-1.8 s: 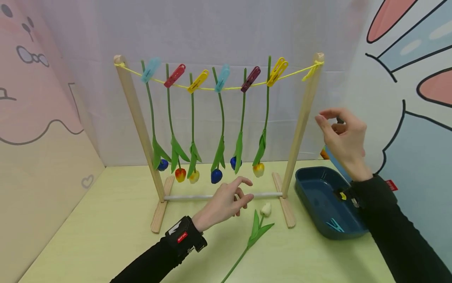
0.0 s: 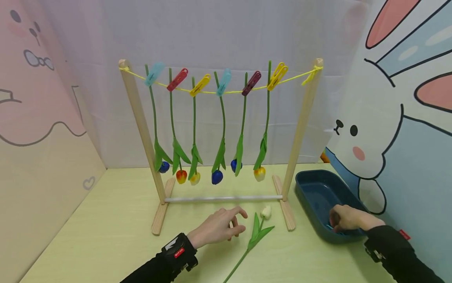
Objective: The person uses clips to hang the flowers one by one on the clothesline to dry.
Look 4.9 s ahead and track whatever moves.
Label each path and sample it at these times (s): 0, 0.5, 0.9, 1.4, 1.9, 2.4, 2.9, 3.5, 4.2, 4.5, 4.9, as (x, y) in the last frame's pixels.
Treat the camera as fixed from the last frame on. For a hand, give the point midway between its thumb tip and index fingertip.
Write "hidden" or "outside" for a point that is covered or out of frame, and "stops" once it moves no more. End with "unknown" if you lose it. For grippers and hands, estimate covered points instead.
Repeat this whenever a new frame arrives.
white tulip with green stem: (250, 246) (250, 246) (250, 246) (250, 246) (252, 244) (252, 245) (252, 245) (253, 234) (257, 208) (261, 200) (265, 190)
teal clothespin: (330, 227) (328, 216) (327, 207) (325, 195) (322, 197) (321, 198) (322, 199) (321, 196) (323, 190) (325, 186) (328, 178)
left hand: (245, 224) (245, 227) (245, 234) (246, 246) (247, 262) (246, 262) (245, 257) (249, 240) (257, 208) (261, 201) (267, 190)
right hand: (332, 228) (326, 225) (324, 217) (318, 198) (315, 199) (314, 201) (315, 202) (317, 198) (319, 192) (320, 187) (326, 173)

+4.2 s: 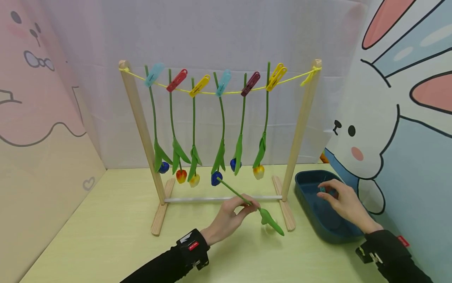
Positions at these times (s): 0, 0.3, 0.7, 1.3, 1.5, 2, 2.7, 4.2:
white tulip with green stem: (257, 208) (260, 200) (265, 190) (277, 168) (279, 162) (284, 147) (286, 135) (286, 128)
teal clothespin: (322, 189) (324, 186) (327, 178) (329, 146) (327, 137) (324, 116) (318, 80) (302, 70)
left hand: (257, 208) (261, 201) (267, 190) (280, 166) (283, 160) (287, 144) (288, 131) (288, 122)
right hand: (318, 192) (319, 187) (325, 173) (331, 142) (330, 134) (331, 108) (327, 65) (306, 54)

